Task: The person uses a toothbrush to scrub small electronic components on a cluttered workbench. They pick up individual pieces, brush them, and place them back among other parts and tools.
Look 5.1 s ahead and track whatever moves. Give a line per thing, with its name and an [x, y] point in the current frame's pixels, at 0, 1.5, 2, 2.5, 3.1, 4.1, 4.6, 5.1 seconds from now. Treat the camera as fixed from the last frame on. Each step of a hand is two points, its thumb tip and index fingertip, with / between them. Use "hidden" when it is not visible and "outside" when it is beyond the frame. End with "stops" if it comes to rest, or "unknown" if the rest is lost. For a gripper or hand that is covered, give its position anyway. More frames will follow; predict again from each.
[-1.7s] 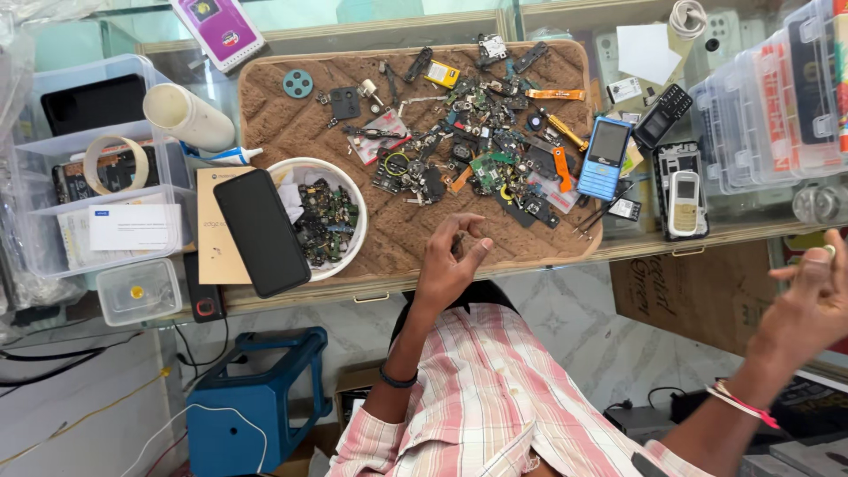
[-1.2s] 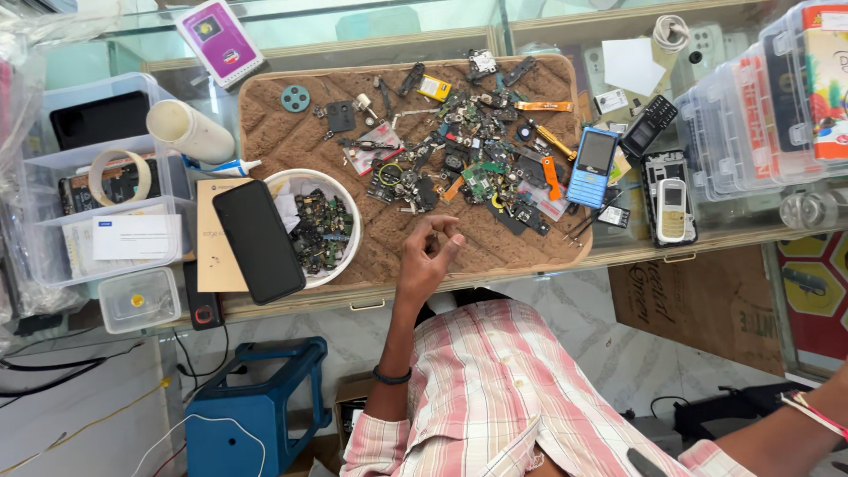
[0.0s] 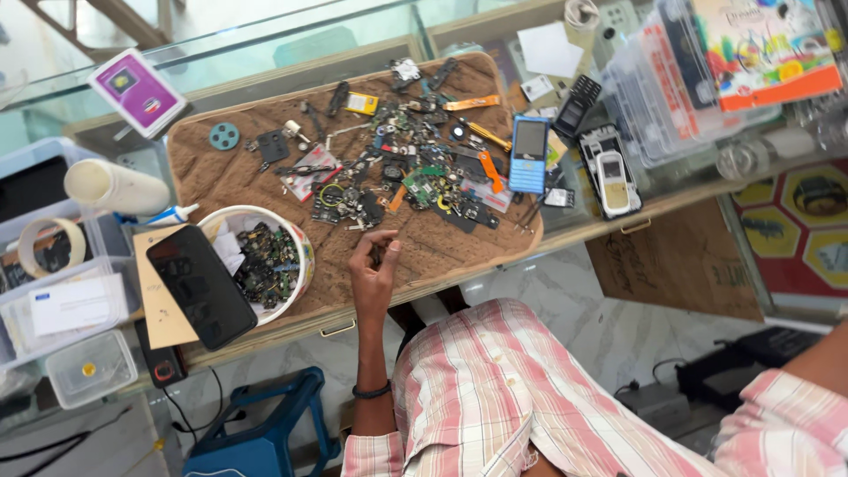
green and white toothbrush: hidden hidden hidden hidden [515, 181] [433, 221] [464, 214] [471, 232]
small dark blue circuit board: [375, 256] [385, 249] [381, 255] hidden hidden [410, 214] [431, 203] [417, 203]
left hand: [397, 244]/[395, 236] [404, 240]/[402, 233] [403, 242]/[402, 235] [397, 237]/[402, 219] [288, 236]/[299, 215] [391, 206]/[421, 184] [405, 192]/[443, 182] [397, 192]/[429, 178]
right hand: [818, 160]/[822, 146] outside unknown

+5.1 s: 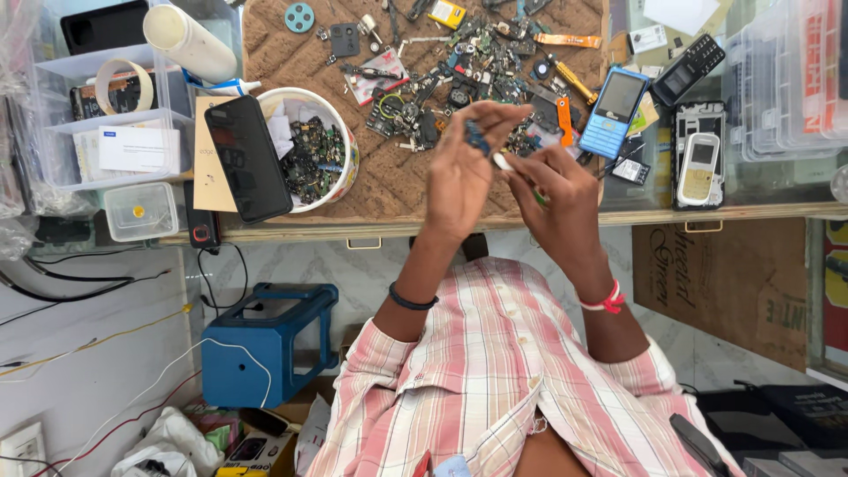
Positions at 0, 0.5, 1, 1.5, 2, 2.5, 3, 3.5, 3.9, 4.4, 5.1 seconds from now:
green and white toothbrush: [525, 183] [538, 184] [523, 183] [537, 163] [512, 254] [523, 188] [520, 186] [519, 178] [509, 173] [505, 197] [508, 190]
small dark blue circuit board: [477, 136] [503, 166] [495, 170] [488, 172] [473, 158] [495, 138] [491, 127] [499, 153] [493, 158] [470, 154] [490, 150]
left hand: [459, 118]/[497, 112] [487, 142]/[524, 137] [496, 153]/[518, 129] [470, 143]/[499, 127] [452, 134]/[487, 122] [477, 119]/[523, 107] [471, 112]/[519, 116] [466, 119]/[518, 121] [460, 127]/[512, 139] [450, 126]/[498, 137] [470, 130]/[511, 138]
right hand: [509, 169]/[514, 150] [509, 167]/[514, 163] [509, 179]/[507, 163] [504, 166]/[519, 141] [523, 257]/[488, 245] [532, 206]/[525, 164] [532, 207]/[525, 163] [530, 211]/[521, 168] [523, 213]/[515, 171] stops

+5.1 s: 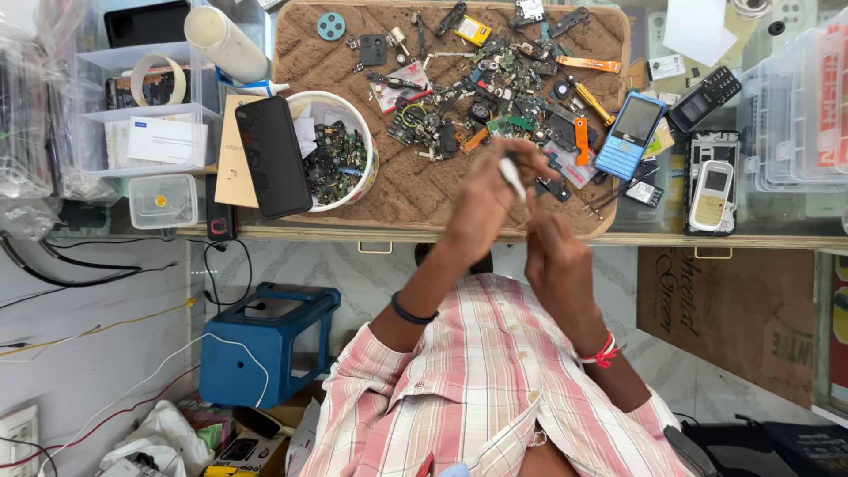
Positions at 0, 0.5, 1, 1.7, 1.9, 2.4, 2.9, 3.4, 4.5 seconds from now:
green and white toothbrush: [523, 199] [524, 189] [555, 187] [591, 180] [600, 181] [604, 187] [587, 178] [600, 175] [566, 164]
small dark blue circuit board: [509, 159] [509, 166] hidden hidden hidden hidden hidden hidden [317, 131]
roll of beige masking tape: [158, 81] [158, 81] [158, 81] [149, 66] [147, 62] [143, 77] hidden hidden hidden
left hand: [491, 138]/[531, 149] [489, 136]/[528, 146] [489, 141]/[487, 136] [161, 81]/[159, 74] [143, 71]/[145, 51] [130, 78]/[127, 67] [350, 166]/[364, 169] [451, 152]/[455, 142] [323, 146]/[312, 127]
right hand: [534, 227]/[530, 184] [534, 223]/[530, 179] [555, 205]/[560, 166] [584, 194]/[595, 159] [594, 195]/[605, 162] [596, 202]/[608, 169] [580, 192]/[592, 160] [589, 193]/[603, 163] [559, 185]/[569, 155]

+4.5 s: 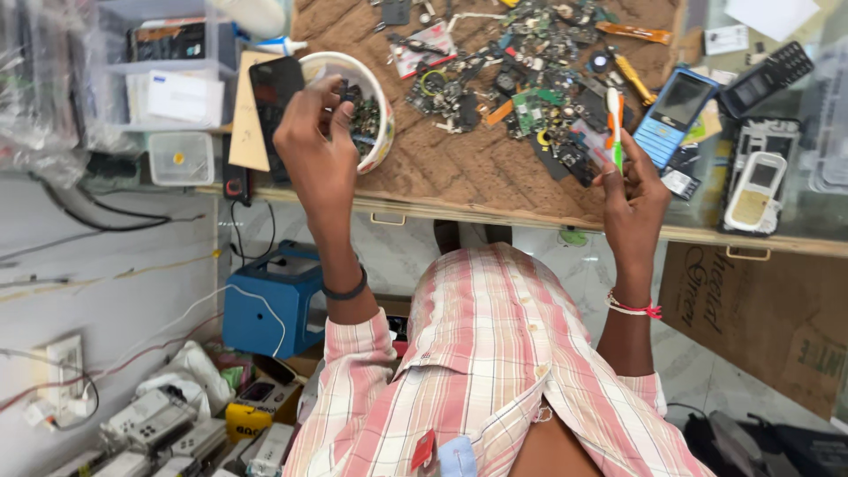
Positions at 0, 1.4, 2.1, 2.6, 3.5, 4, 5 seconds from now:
green and white toothbrush: [617, 142] [593, 158] [561, 163] [539, 167] [552, 158] [559, 162] [540, 155]
small black and green circuit board: hidden [518, 134] [516, 134] [526, 122] [527, 120] [529, 128] [525, 134]
left hand: [353, 110]/[342, 89] [538, 132]/[541, 127] [505, 117]/[530, 116] [505, 98]/[540, 120] [506, 94]/[547, 115] [510, 97]/[553, 106] [501, 106]/[548, 109]
right hand: [607, 165]/[623, 131] [586, 180]/[598, 145] [560, 187]/[567, 149] [554, 204]/[546, 163] [569, 200]/[562, 159] [566, 199]/[559, 156] [554, 201]/[547, 157]

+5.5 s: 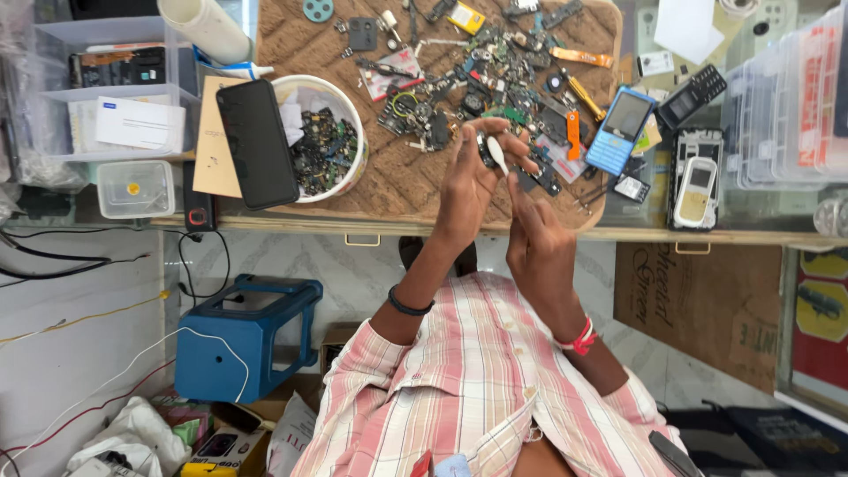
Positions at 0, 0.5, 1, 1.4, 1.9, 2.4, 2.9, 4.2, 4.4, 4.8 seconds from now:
green and white toothbrush: [507, 175] [491, 173] [506, 189] [505, 184] [513, 157] [506, 163] [539, 175] [552, 145] [519, 175] [509, 187]
left hand: [464, 133]/[505, 128] [458, 126]/[495, 128] [465, 122]/[499, 127] [467, 117]/[497, 123] [481, 121]/[509, 127] [478, 120]/[508, 128] [485, 120]/[512, 126] [477, 114]/[523, 125] [448, 106]/[496, 110] [458, 110]/[510, 136]
right hand: [520, 212]/[513, 171] [512, 217]/[502, 178] [523, 218]/[511, 179] [520, 214]/[509, 174] [526, 201]/[516, 157] [518, 205]/[509, 163] [516, 192]/[537, 163] [528, 165]/[539, 151] [523, 191]/[523, 156] [525, 210]/[515, 173]

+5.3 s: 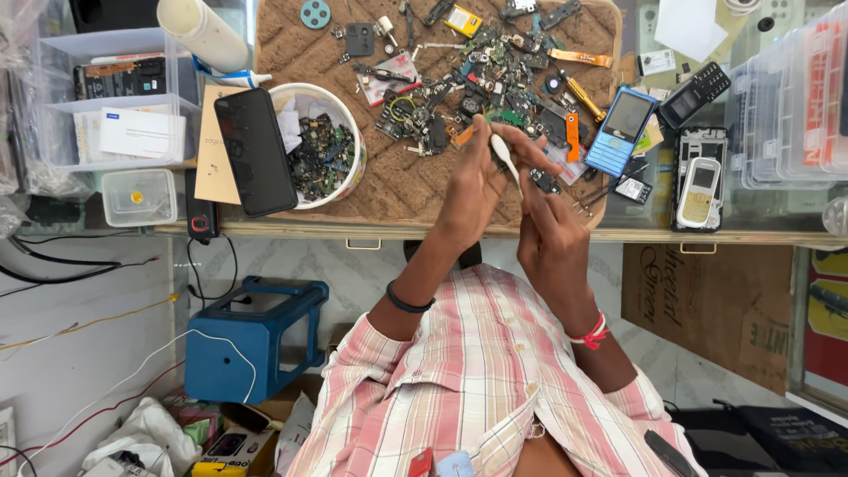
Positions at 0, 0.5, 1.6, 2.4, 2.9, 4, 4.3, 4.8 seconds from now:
green and white toothbrush: [518, 182] [513, 207] [511, 191] [525, 198] [518, 213] [527, 198] [508, 210] [497, 193]
small black and green circuit board: [496, 151] [485, 153] [489, 147] [488, 158] [487, 159] [498, 167] [478, 160] [474, 172]
left hand: [465, 118]/[519, 143] [449, 124]/[507, 145] [460, 128]/[512, 150] [456, 123]/[493, 149] [460, 129]/[500, 155] [464, 132]/[513, 153] [452, 133]/[504, 153] [442, 141]/[487, 160]
right hand: [531, 218]/[522, 179] [527, 230]/[519, 193] [531, 225]/[524, 186] [533, 231]/[527, 192] [535, 232]/[527, 196] [536, 231]/[533, 190] [525, 235]/[517, 196] [514, 229]/[506, 189]

